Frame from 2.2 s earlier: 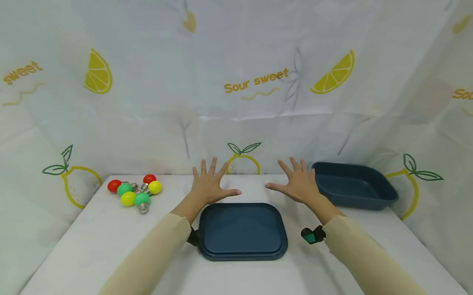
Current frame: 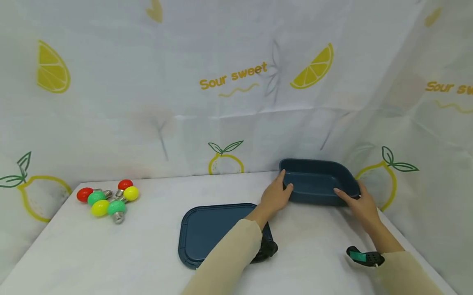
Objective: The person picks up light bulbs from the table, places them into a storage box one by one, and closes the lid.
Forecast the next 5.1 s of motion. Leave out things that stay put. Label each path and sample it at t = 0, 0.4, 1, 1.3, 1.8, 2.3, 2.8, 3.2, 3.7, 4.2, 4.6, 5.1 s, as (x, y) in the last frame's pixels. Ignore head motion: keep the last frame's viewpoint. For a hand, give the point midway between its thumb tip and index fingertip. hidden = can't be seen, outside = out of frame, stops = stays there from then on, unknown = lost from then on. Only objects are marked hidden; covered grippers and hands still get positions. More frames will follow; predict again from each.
dark blue storage box: (319, 182) (298, 181) (270, 180) (255, 180) (233, 180) (223, 180) stops
left hand: (294, 176) (274, 176) (243, 177) (229, 177) (204, 177) (193, 179) (191, 180) (185, 179) (155, 178) (142, 185) (141, 190) (147, 190)
right hand: (356, 185) (334, 183) (303, 181) (288, 180) (267, 180) (260, 179) (260, 179) unknown

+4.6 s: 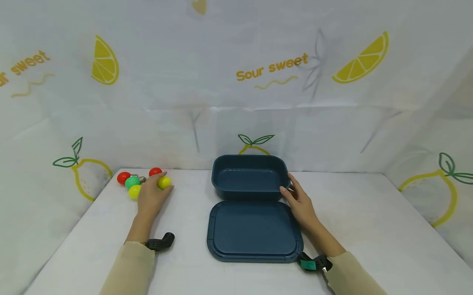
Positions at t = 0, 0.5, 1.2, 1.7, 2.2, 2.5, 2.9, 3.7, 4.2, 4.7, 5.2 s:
yellow light bulb: (164, 183) (169, 183) (174, 181) (180, 177) (186, 171) (195, 168) (218, 174) (234, 165) (236, 170) (236, 172) (233, 168)
left hand: (172, 180) (178, 181) (182, 180) (190, 176) (196, 170) (206, 168) (230, 173) (246, 167) (248, 172) (247, 174) (247, 165)

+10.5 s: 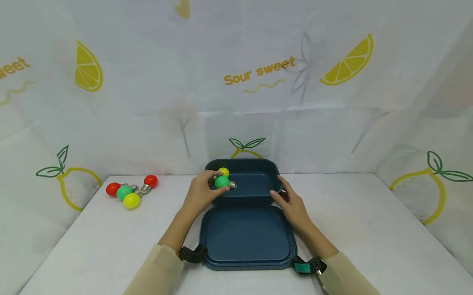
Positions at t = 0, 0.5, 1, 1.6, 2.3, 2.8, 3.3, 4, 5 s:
left hand: (231, 182) (233, 183) (230, 176) (231, 178) (233, 182) (235, 176) (214, 177) (173, 183) (149, 195)

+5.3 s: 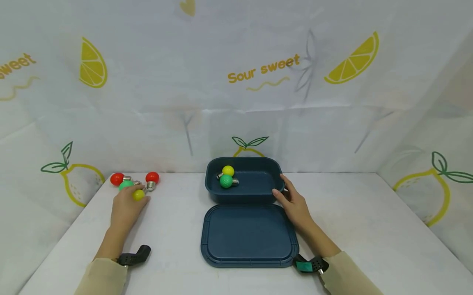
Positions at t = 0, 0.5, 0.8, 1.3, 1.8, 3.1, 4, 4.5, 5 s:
yellow light bulb: (139, 194) (143, 188) (155, 181) (185, 177) (207, 173) (225, 179) (226, 183) (226, 190) (226, 190)
left hand: (150, 192) (153, 185) (166, 175) (195, 171) (219, 167) (239, 183) (239, 186) (233, 177) (198, 166)

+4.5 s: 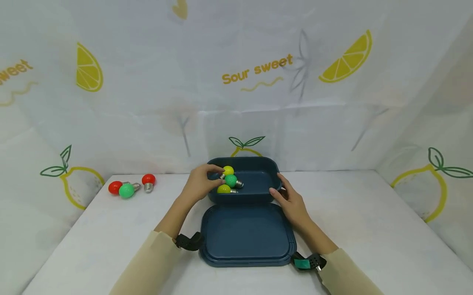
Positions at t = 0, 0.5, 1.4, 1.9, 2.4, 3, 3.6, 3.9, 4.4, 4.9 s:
red light bulb: (149, 180) (149, 180) (149, 180) (157, 182) (162, 179) (185, 169) (207, 175) (210, 179) (213, 177) (214, 180)
left hand: (230, 177) (195, 167) (162, 174) (165, 182) (171, 179) (196, 167) (217, 174) (220, 178) (224, 178) (224, 180)

